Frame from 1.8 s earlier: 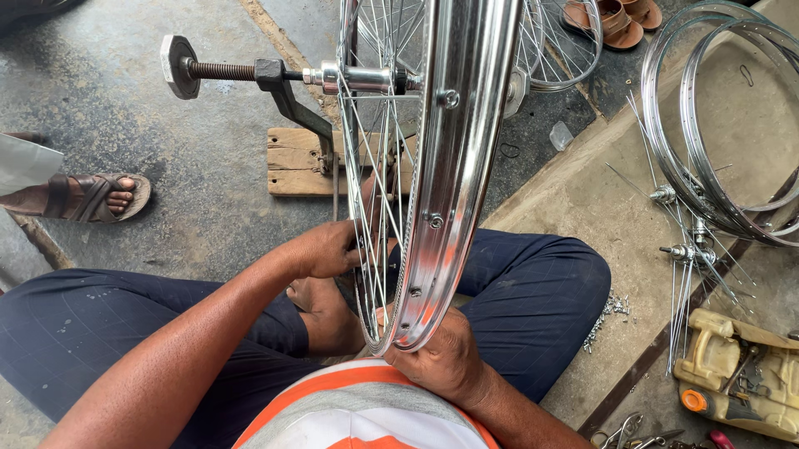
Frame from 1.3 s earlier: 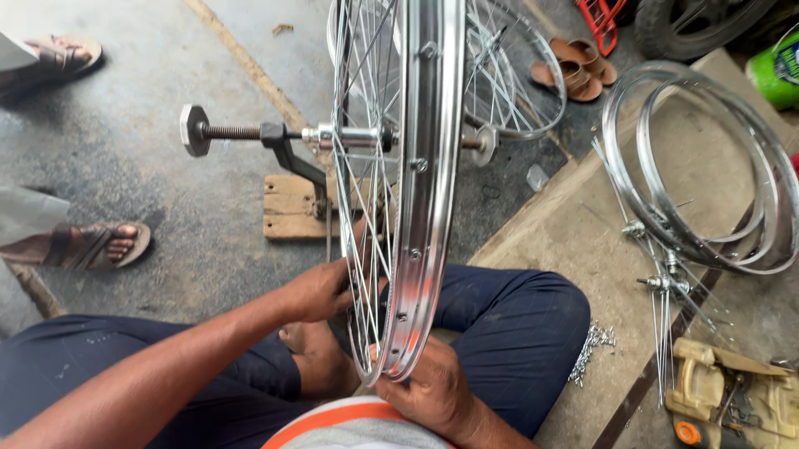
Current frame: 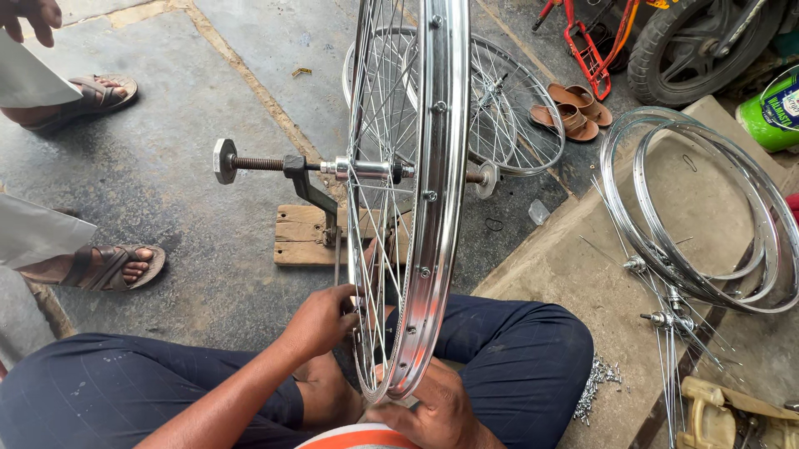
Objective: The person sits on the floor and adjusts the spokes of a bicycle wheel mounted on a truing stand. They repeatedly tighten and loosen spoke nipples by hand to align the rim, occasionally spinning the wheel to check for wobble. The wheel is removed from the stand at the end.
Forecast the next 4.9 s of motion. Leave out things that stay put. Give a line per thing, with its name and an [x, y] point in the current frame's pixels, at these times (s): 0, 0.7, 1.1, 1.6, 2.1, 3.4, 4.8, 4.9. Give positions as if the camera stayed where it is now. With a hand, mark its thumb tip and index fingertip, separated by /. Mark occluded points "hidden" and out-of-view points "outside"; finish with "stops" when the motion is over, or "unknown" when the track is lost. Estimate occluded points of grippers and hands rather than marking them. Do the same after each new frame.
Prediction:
left hand: [355, 318]/[357, 294] [354, 360]/[360, 335] [361, 368]/[355, 352] [360, 162]/[394, 104] [316, 335]/[328, 299] [330, 349]/[336, 351] [313, 306]/[321, 333] [314, 312]/[319, 334]
right hand: [376, 409]/[381, 374] [412, 190]/[413, 174] [407, 187]/[409, 174] [406, 194]/[409, 177] [419, 186]/[423, 188] [388, 335]/[383, 337] [407, 319]/[398, 318] [407, 319]/[398, 317]

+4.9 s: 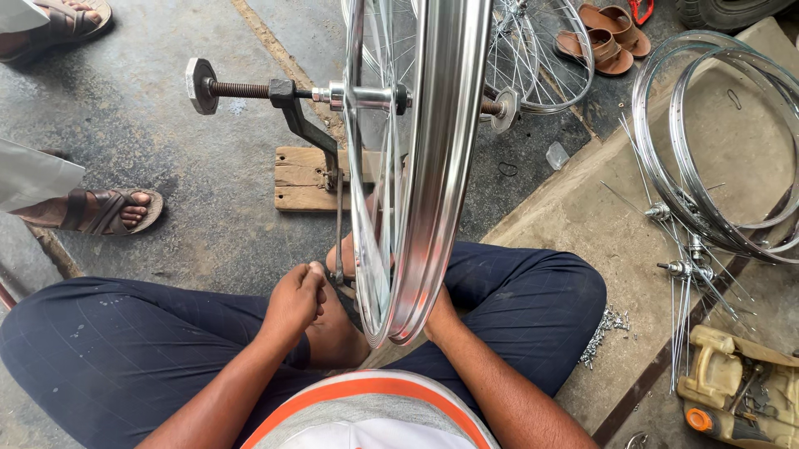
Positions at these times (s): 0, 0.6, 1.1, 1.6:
chrome spoked bicycle wheel: [409, 118] [411, 125] [274, 102] [328, 109]
left hand: [317, 267]/[323, 288] [362, 339]/[366, 316] [352, 288]/[353, 283] [228, 117]/[235, 121]
right hand: [413, 274]/[404, 273] [435, 269]/[428, 269] [563, 320]/[563, 318] [567, 191]/[579, 177]

